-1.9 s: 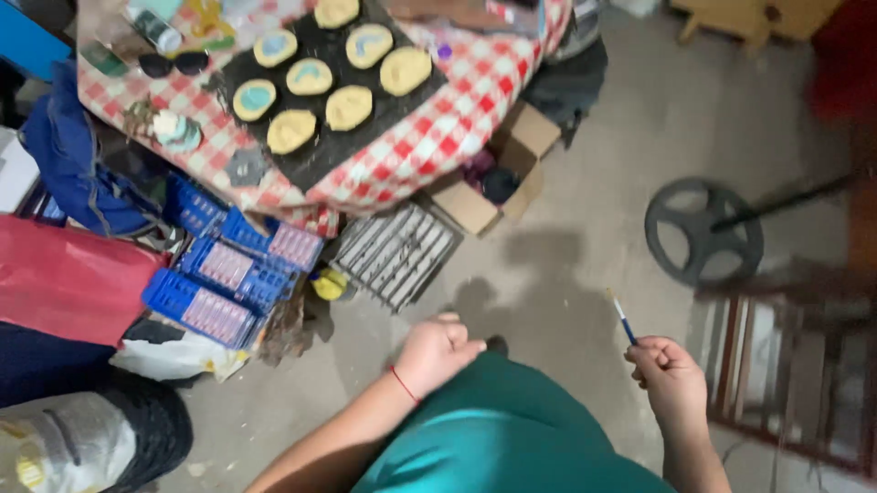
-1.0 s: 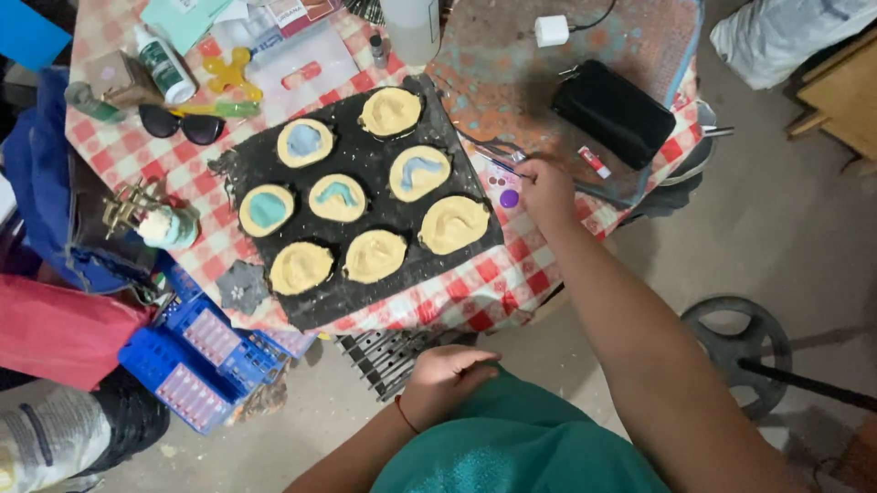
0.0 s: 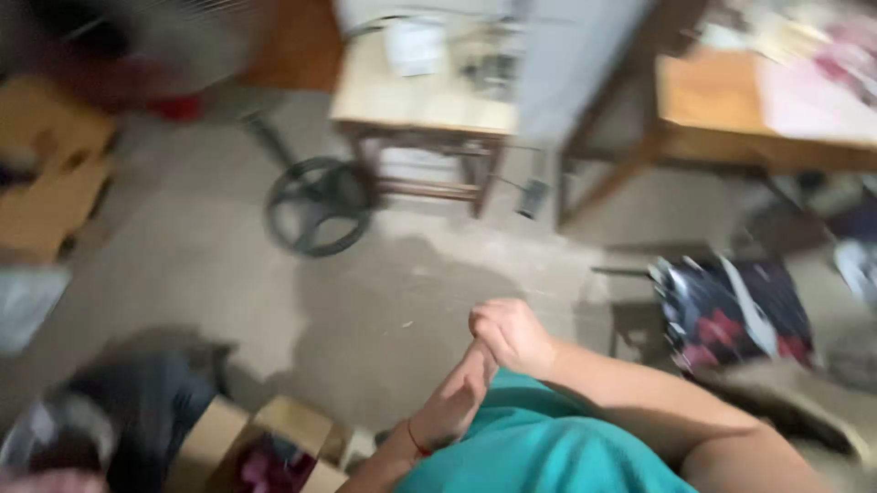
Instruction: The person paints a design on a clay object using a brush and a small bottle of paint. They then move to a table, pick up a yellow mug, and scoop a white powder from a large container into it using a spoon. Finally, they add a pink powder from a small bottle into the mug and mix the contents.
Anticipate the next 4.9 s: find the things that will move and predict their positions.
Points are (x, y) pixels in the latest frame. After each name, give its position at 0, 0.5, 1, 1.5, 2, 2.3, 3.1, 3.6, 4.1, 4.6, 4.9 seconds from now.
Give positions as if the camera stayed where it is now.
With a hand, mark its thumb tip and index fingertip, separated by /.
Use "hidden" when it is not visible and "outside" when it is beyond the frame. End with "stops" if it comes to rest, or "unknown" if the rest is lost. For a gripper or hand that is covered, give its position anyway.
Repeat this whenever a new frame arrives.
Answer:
yellow ceramic mug: hidden hidden outside outside (819, 55) (769, 82) (849, 97) outside outside outside outside
round dark red lid: hidden hidden outside outside (871, 29) (843, 70) (852, 87) (852, 87) hidden hidden hidden
left hand: (473, 375)/(514, 336) (760, 328)/(760, 280) (745, 109)/(760, 83) (758, 108)/(772, 84) (797, 103)/(783, 58) (767, 109)/(759, 68) (834, 84)/(827, 115) (866, 248)/outside outside outside outside
right hand: (476, 320)/(481, 339) (733, 236)/(721, 278) (817, 52)/(829, 43) outside (833, 55)/(849, 16) (814, 83)/(845, 59) (857, 98)/(852, 117) outside outside outside outside

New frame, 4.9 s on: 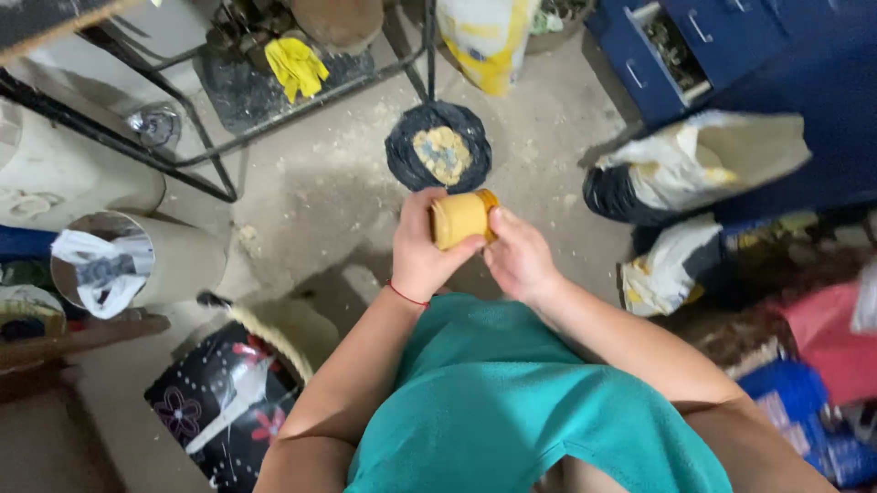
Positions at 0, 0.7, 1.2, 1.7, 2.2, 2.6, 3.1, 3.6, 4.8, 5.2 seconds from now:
yellow ceramic mug: (463, 219) (406, 17) outside outside outside outside outside outside outside outside
left hand: (483, 240)/(443, 193) (385, 17)/(384, 19) outside outside outside outside outside outside outside outside
right hand: (485, 205)/(471, 213) (462, 62)/(472, 76) outside outside outside outside outside outside outside outside

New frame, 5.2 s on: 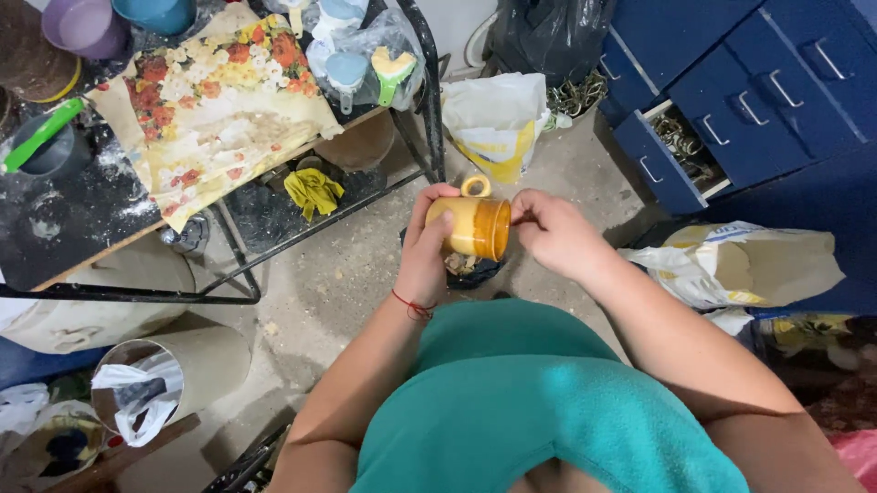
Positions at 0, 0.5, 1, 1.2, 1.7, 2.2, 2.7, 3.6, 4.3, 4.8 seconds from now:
left hand: (447, 210)/(452, 195) (451, 213)/(453, 199) (447, 212)/(439, 198) (446, 213)/(436, 197) (460, 222)/(445, 199) (456, 214)/(443, 195) (453, 209)/(445, 197) (441, 204)/(448, 188) (450, 211)/(457, 194) (449, 205)/(464, 194)
right hand: (517, 228)/(508, 221) (507, 226)/(509, 218) (500, 220)/(494, 204) (503, 221)/(501, 207) (493, 226)/(494, 204) (502, 220)/(501, 198) (496, 215)/(501, 205) (515, 217)/(509, 203) (495, 213)/(493, 174) (488, 222)/(493, 193)

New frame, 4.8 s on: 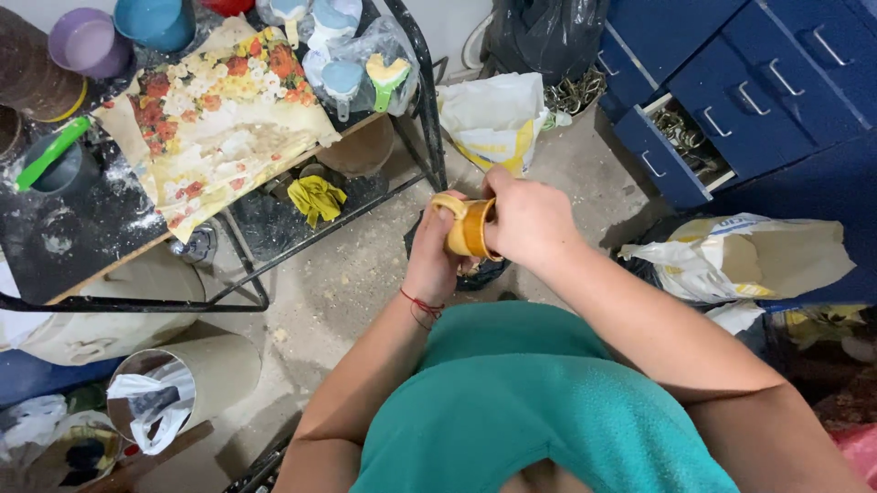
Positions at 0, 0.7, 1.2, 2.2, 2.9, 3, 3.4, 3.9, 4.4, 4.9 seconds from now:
yellow ceramic mug: (466, 226) (464, 227) (465, 228) (486, 242) (422, 196) (430, 208) (441, 207) (459, 191) (496, 218) (478, 236)
left hand: (447, 209)/(461, 198) (448, 207)/(461, 200) (444, 207)/(456, 199) (453, 207)/(486, 203) (407, 197)/(401, 174) (382, 187)/(415, 174) (392, 172)/(445, 165) (428, 202)/(436, 153) (464, 208)/(480, 172) (493, 265)/(465, 204)
right hand: (486, 225)/(490, 196) (486, 227)/(490, 200) (493, 216)/(494, 196) (487, 280)/(502, 264) (517, 207)/(509, 192) (514, 206)/(522, 204) (531, 210)/(532, 203) (453, 259)/(477, 199) (497, 251)/(478, 224) (498, 256)/(483, 224)

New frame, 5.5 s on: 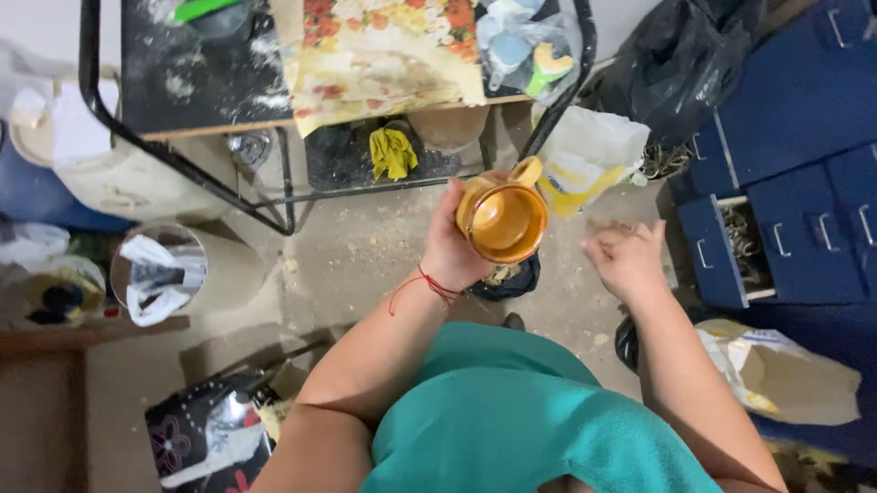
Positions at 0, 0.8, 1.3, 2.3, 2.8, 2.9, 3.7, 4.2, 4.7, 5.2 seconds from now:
yellow ceramic mug: (502, 219) (418, 446) outside outside outside outside outside outside outside outside
left hand: (451, 183)/(503, 173) (375, 470)/(394, 437) outside outside outside outside outside outside outside outside
right hand: (590, 235)/(597, 243) (461, 447)/(418, 418) outside outside outside outside outside outside outside outside

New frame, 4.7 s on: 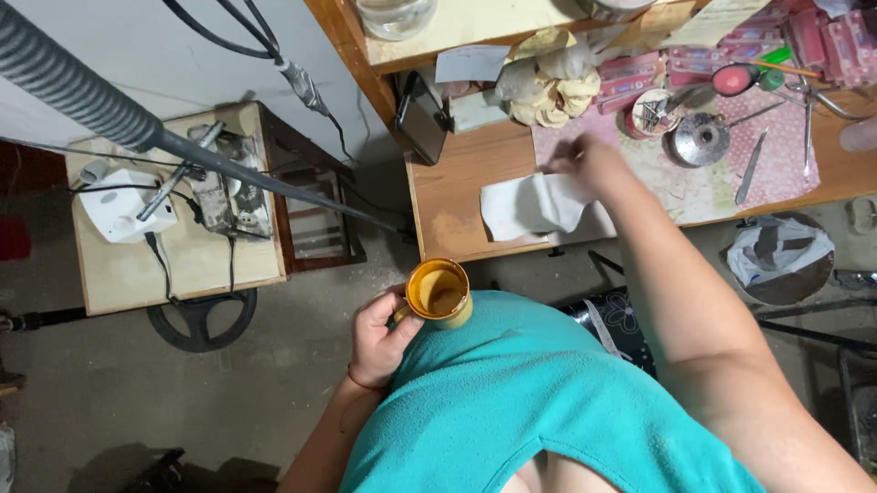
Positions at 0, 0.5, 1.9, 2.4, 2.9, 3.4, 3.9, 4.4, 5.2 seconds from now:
yellow ceramic mug: (440, 293) (449, 271) (504, 205) stops
white paper towel: (537, 207) (545, 201) (578, 352) stops
large white plastic jar: hidden hidden hidden hidden hidden (592, 259) (501, 274) stops
left hand: (430, 310)/(417, 321) (433, 292)/(424, 307) (448, 245)/(440, 221) (419, 275)/(406, 242) (464, 282)/(460, 240) (510, 289)/(557, 217) (446, 277)/(462, 237) stops
right hand: (553, 163)/(564, 163) (514, 229)/(512, 217) outside unknown

